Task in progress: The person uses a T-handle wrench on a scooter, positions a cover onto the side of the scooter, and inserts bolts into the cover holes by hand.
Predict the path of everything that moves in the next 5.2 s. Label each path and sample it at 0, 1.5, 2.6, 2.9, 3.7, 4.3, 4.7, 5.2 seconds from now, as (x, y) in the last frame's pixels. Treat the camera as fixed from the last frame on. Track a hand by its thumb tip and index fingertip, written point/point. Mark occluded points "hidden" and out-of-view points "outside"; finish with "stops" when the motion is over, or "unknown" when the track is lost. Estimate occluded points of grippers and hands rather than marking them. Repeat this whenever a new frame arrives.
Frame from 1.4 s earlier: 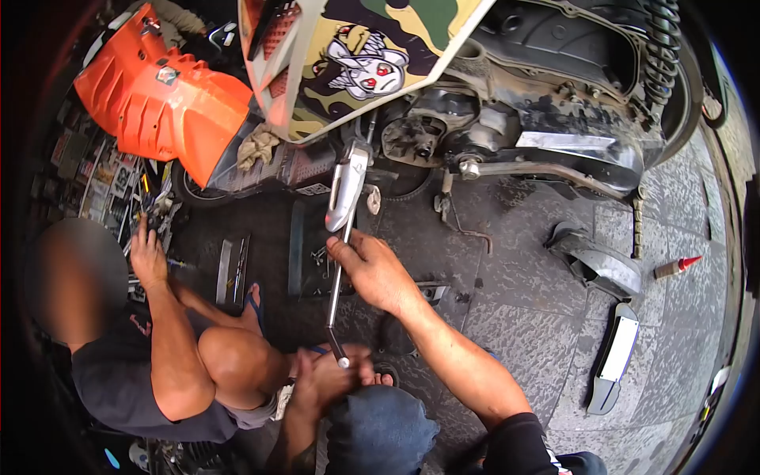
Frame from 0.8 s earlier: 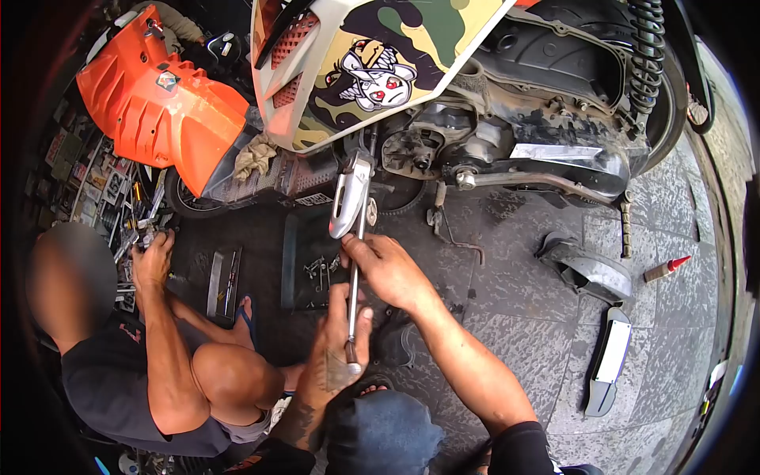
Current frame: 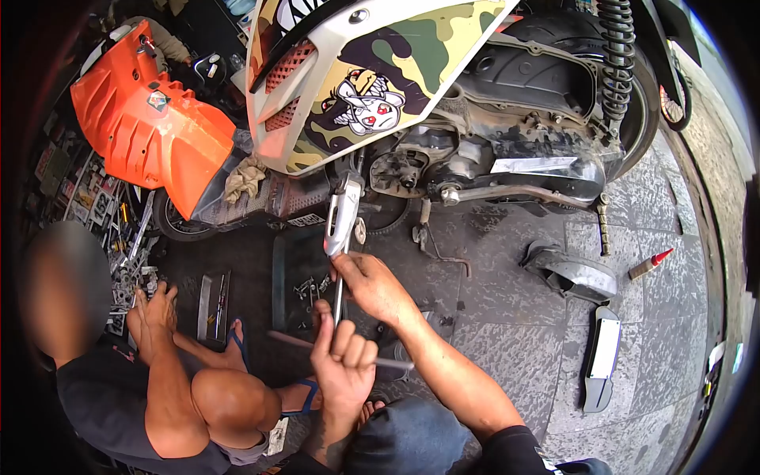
left hand: (324, 315)/(329, 307) (318, 331)/(371, 321) (322, 327)/(336, 301) (353, 327)/(351, 307) (330, 317)/(342, 305) (350, 362)/(330, 345) (324, 315)/(325, 300) (356, 324)/(353, 311)

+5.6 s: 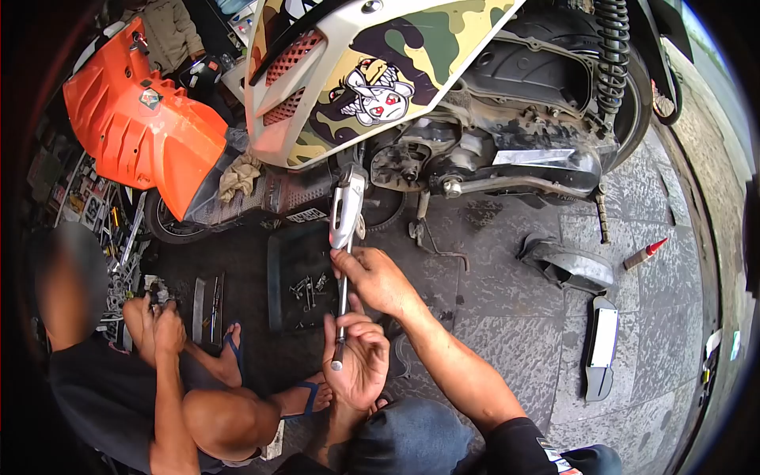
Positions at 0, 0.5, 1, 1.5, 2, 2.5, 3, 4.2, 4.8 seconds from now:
left hand: (325, 315)/(356, 300) (354, 311)/(343, 283) (323, 309)/(346, 284) (373, 328)/(380, 340) (332, 317)/(354, 303) (368, 315)/(371, 344) (322, 336)/(380, 355) (363, 316)/(365, 278) (347, 246)/(378, 251)
right hand: (337, 249)/(345, 275) (338, 249)/(343, 270) (336, 244)/(340, 264) (341, 248)/(347, 275) (342, 245)/(347, 269) (344, 249)/(346, 272) (338, 253)/(347, 277) (375, 340)/(362, 297) (386, 351)/(353, 322)

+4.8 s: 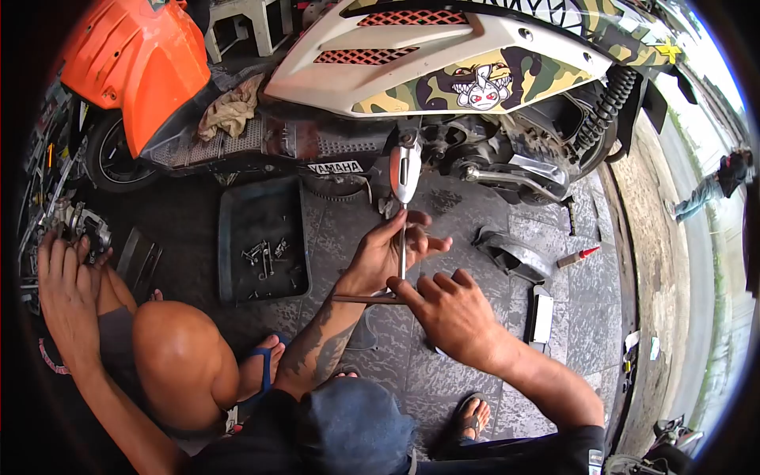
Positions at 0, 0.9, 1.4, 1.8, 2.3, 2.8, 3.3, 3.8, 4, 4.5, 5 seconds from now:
steel T-handle wrench: (403, 247) (419, 251) (419, 249) (411, 244) (410, 241) (406, 246) (408, 243) (413, 243) (410, 240) (408, 241) (412, 234)
left hand: (394, 204)/(431, 212) (423, 195)/(421, 225) (421, 193)/(421, 220) (414, 190)/(413, 214) (413, 187)/(415, 211) (405, 187)/(411, 212) (409, 189)/(412, 211) (416, 185)/(416, 204) (411, 181)/(412, 205) (413, 184)/(415, 204) (416, 176)/(415, 198)
right hand: (426, 307)/(399, 279) (437, 290)/(408, 274) (402, 317)/(392, 289) (473, 279)/(436, 281) (404, 260)/(398, 253) (453, 276)/(444, 257) (395, 299)/(391, 287) (394, 265)/(431, 231) (399, 260)/(393, 277) (409, 275)/(424, 254) (390, 306)/(377, 291)

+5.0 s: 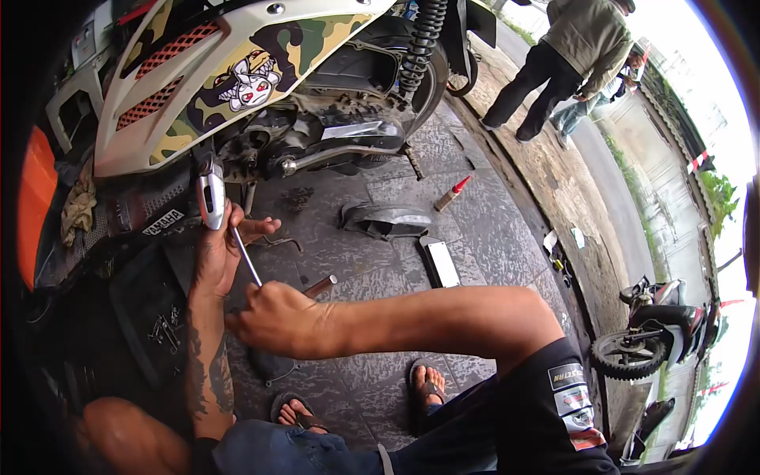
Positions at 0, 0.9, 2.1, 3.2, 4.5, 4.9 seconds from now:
steel T-handle wrench: (245, 255) (248, 261) (233, 260) (223, 256) (246, 270) (244, 262)
left hand: (223, 199)/(232, 220) (221, 199)/(234, 221) (211, 210)/(236, 221) (217, 304)/(230, 338) (228, 234)/(235, 209) (226, 231)/(236, 207)
right hand: (260, 332)/(243, 323) (239, 287)/(251, 266) (258, 325)/(248, 318) (224, 294)/(240, 249) (239, 303)/(245, 263) (254, 309)/(258, 248)

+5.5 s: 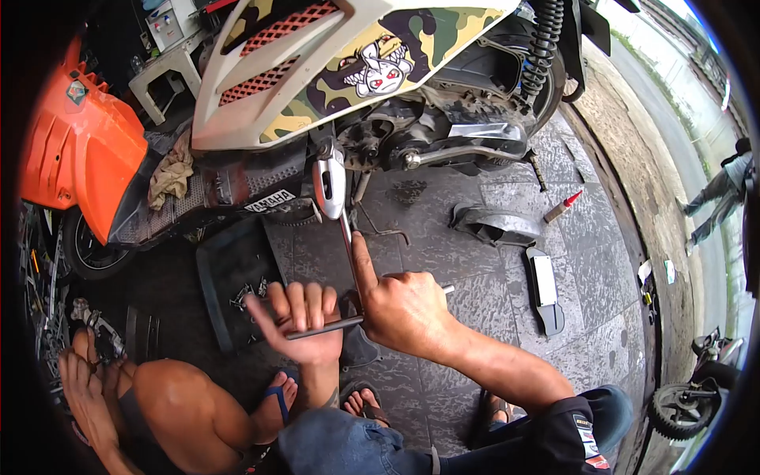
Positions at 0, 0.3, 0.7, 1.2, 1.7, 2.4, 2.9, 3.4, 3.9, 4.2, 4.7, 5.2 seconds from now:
steel T-handle wrench: (351, 255) (349, 253) (354, 240) (354, 256) (363, 247) (353, 266) (347, 253) (335, 259) (350, 250) (386, 258) (471, 272) (462, 272)
black plastic engine cover: (357, 336) (357, 336) (357, 336) (357, 336) (357, 336) (357, 336) (357, 336) (357, 336) (357, 336) (357, 336) (358, 320) (363, 286)
left hand: (245, 295)/(283, 315) (229, 290)/(319, 346) (448, 215)/(441, 301) (332, 247)/(332, 219) (345, 226)/(342, 192) (225, 345)/(306, 357) (242, 314)/(319, 357) (281, 321)/(309, 361) (243, 313)/(319, 344) (318, 310)/(314, 306) (367, 335)/(335, 315) (367, 307)/(334, 286)
right hand: (364, 300)/(369, 233) (352, 303)/(367, 232) (337, 310)/(359, 250) (349, 300)/(364, 250) (367, 300)/(370, 234) (345, 298)/(358, 234) (347, 299)/(346, 246) (343, 299)/(345, 249) (343, 299)/(338, 260) (410, 318)/(397, 298) (503, 308)/(495, 303) (498, 313)/(486, 307)

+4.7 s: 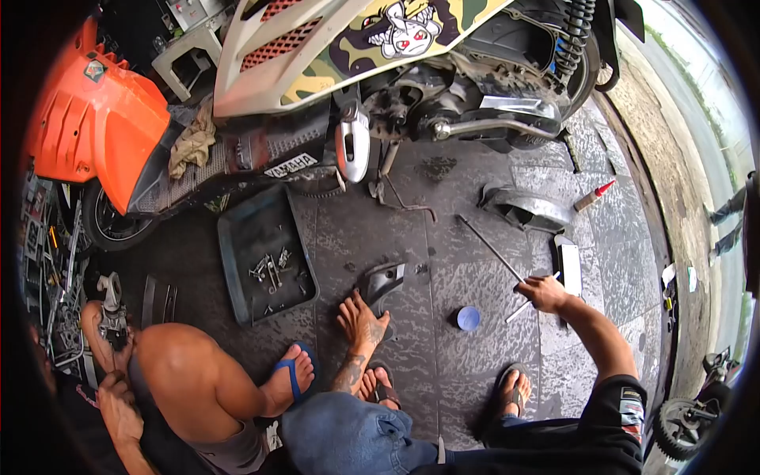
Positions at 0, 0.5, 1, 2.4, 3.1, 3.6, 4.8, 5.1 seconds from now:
black plastic engine cover: (378, 296) (385, 262) (420, 182) (386, 104) (389, 106) (393, 107) (352, 116) (364, 115)
left hand: (386, 313)/(354, 289) (388, 282)/(355, 259) (405, 213)/(361, 174) (365, 138)/(354, 139) (393, 144)/(390, 138) (391, 135)/(388, 132) (389, 141)/(370, 134) (374, 136)/(355, 124)
right hand: (527, 295)/(519, 289) (521, 300)/(510, 292) (442, 171)/(456, 125) (471, 81)/(479, 60) (471, 89)/(481, 65) (472, 90)/(488, 61) (407, 146)/(401, 145) (408, 145)/(402, 148)

